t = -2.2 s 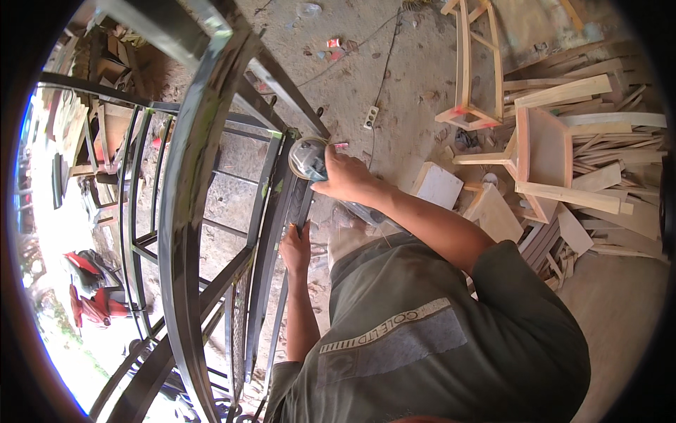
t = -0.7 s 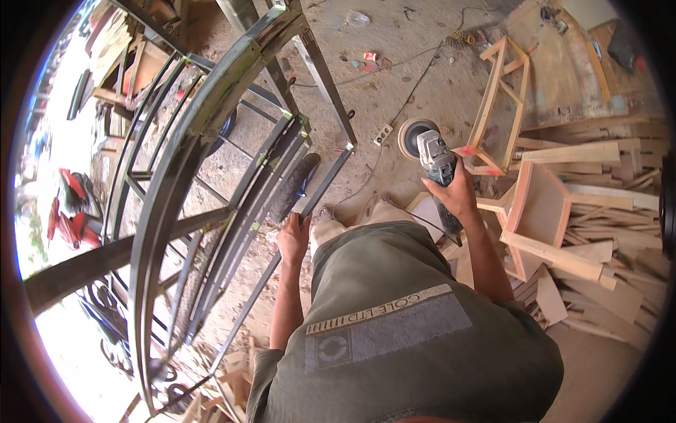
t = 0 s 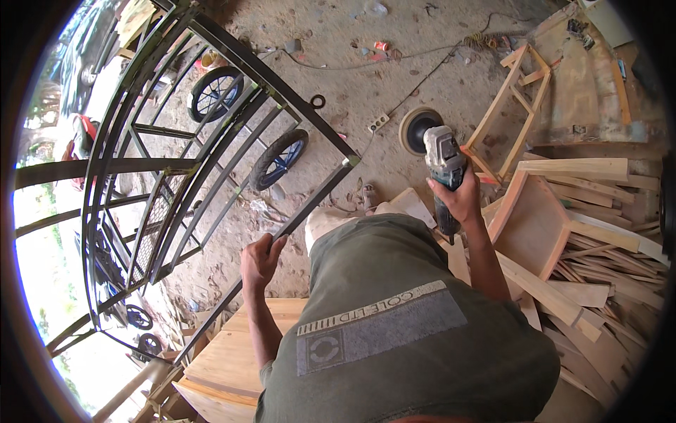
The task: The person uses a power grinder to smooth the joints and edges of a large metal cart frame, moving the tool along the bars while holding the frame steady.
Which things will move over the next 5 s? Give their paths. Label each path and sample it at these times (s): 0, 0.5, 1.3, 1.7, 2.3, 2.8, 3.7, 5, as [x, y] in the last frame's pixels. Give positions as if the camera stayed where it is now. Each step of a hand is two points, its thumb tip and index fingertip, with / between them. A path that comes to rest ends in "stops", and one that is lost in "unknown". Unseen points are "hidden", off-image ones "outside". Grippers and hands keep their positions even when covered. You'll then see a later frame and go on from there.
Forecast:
angle grinder: [445, 164] [393, 187] [378, 199] [383, 199] [401, 184] [396, 163] [292, 112] [300, 116]
hinged metal frame panel: [277, 237] [270, 234] [270, 233] [271, 232] [271, 231] [265, 220] stops
left hand: [284, 237]/[270, 252] [281, 232]/[268, 245] [273, 229]/[268, 242] [274, 228]/[270, 241] [277, 224]/[271, 236] [283, 210]/[275, 216] [282, 184]/[282, 182] [277, 183]/[282, 177]
right hand: [431, 181]/[448, 158] [388, 215]/[405, 176] [369, 228]/[387, 191] [375, 227]/[392, 192] [393, 207]/[407, 175] [396, 192]/[409, 141] [313, 129]/[291, 101] [320, 133]/[298, 102]

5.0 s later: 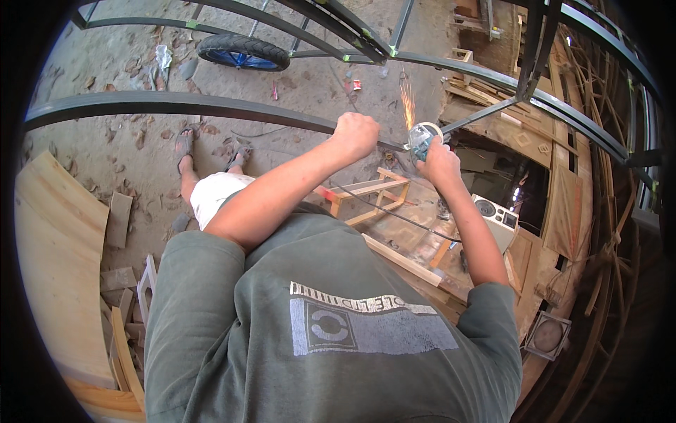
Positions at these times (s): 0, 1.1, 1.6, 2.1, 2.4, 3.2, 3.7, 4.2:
angle grinder: [424, 143] [439, 219] [383, 208] [386, 187] [378, 182] [350, 190] [369, 197] [411, 202]
hinged metal frame panel: [254, 112] [314, 128] [328, 129] [315, 124] [319, 120] [324, 132] [397, 206] [497, 248]
left hand: [365, 137]/[366, 136] [343, 140]/[343, 133] [337, 142]/[332, 128] [318, 134]/[311, 124] [319, 131]/[312, 121] [324, 137]/[320, 130] [387, 212]/[403, 211] [497, 258]/[522, 251]
right hand: [420, 163]/[437, 144] [438, 217]/[439, 213] [393, 203]/[380, 199] [395, 180]/[382, 179] [390, 173]/[377, 166] [360, 184]/[346, 176] [377, 197]/[367, 187] [415, 206]/[412, 192]

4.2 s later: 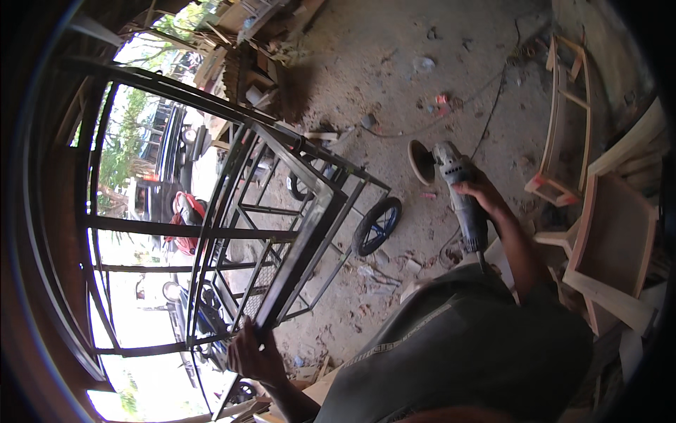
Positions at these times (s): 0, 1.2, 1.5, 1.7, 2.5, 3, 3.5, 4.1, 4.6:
angle grinder: [456, 185] [454, 246] [406, 252] [399, 258] [426, 248] [465, 232] [476, 225] [442, 250] [470, 255]
hinged metal frame panel: [264, 317] [263, 318] [269, 315] [266, 315] [275, 313] [281, 312] [284, 321] [291, 319] [294, 317]
left hand: [263, 325]/[242, 318] [271, 313]/[252, 311] [276, 310]/[259, 307] [275, 310]/[257, 308] [283, 309]/[264, 308] [292, 311]/[275, 308] [304, 313]/[285, 311] [310, 312]/[290, 310] [307, 311]/[295, 310]
right hand: [454, 188]/[452, 172] [439, 266]/[440, 210] [394, 285]/[417, 230] [383, 291]/[407, 240] [411, 278]/[427, 225] [467, 238]/[447, 216] [485, 232]/[459, 207] [438, 282]/[444, 231] [459, 272]/[459, 220]

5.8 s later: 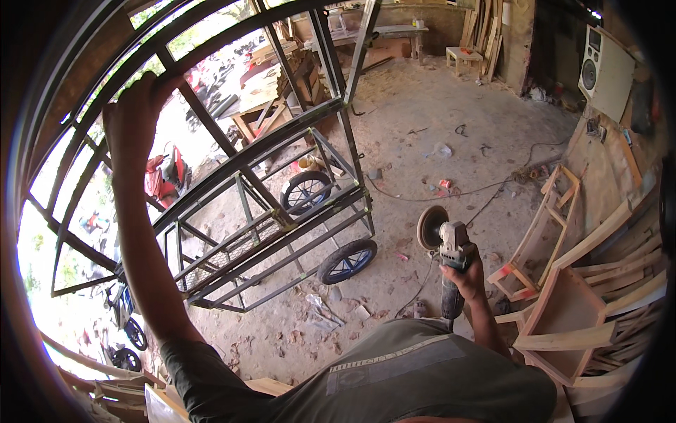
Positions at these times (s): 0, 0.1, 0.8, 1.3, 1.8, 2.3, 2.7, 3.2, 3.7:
angle grinder: [452, 252] [454, 251] [449, 224] [391, 107] [342, 65] [338, 45] [354, 39] [365, 35] [358, 34]
hinged metal frame panel: [153, 85] [158, 62] [151, 41] [159, 36] [158, 41] [156, 44] [156, 42] [150, 49] [149, 47]
left hand: [174, 82]/[155, 85] [179, 60]/[160, 60] [177, 36]/[144, 28] [174, 40]/[152, 34] [172, 43]/[149, 33] [167, 45]/[148, 36] [164, 47]/[146, 36] [160, 53]/[144, 42] [160, 53]/[144, 40]
right hand: [443, 268]/[456, 246] [444, 266]/[456, 246] [453, 219]/[451, 218] [378, 124]/[392, 104] [330, 75]/[349, 58] [328, 64]/[344, 47] [341, 52]/[358, 38] [353, 44]/[367, 30] [350, 44]/[364, 30]

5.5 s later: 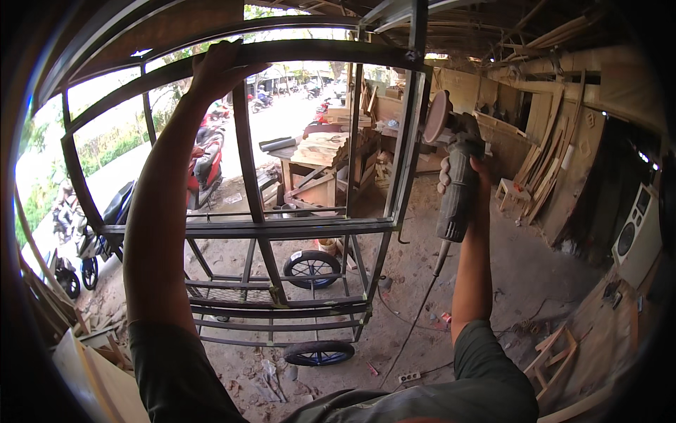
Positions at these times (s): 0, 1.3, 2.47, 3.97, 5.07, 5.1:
angle grinder: [459, 159] [451, 193] [380, 263] [381, 286] [366, 267] [369, 267]
hinged metal frame panel: [227, 55] [225, 55] [241, 53] [197, 37] [204, 54] [203, 57]
left hand: [266, 68]/[247, 54] [271, 69]/[241, 42] [246, 62]/[235, 39] [194, 44]/[193, 32] [209, 61]/[207, 50] [205, 61]/[203, 49]
right hand: [475, 157]/[452, 150] [458, 199]/[442, 196] [362, 266]/[386, 260] [369, 293]/[382, 281] [356, 282]/[371, 267] [358, 281]/[373, 266]

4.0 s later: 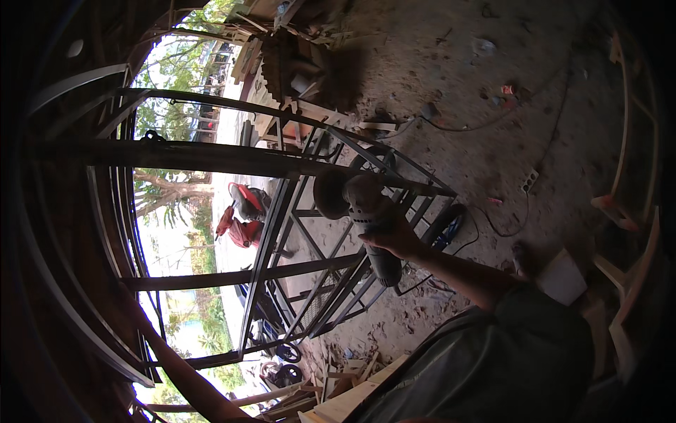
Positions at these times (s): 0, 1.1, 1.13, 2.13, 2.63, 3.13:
angle grinder: [370, 214] [338, 215] [338, 214] [338, 230] [324, 216] [316, 212]
hinged metal frame panel: [114, 280] [125, 280] [127, 279] [118, 275] [154, 363] [180, 359]
left hand: [119, 285]/[111, 282] [128, 278]/[122, 274] [129, 279]/[122, 276] [124, 271]/[113, 272] [160, 370]/[159, 369] [183, 360]/[163, 368]
right hand: [362, 238]/[367, 205] [342, 241]/[343, 206] [342, 239]/[342, 206] [344, 253]/[341, 220] [321, 239]/[327, 199] [311, 237]/[322, 197]

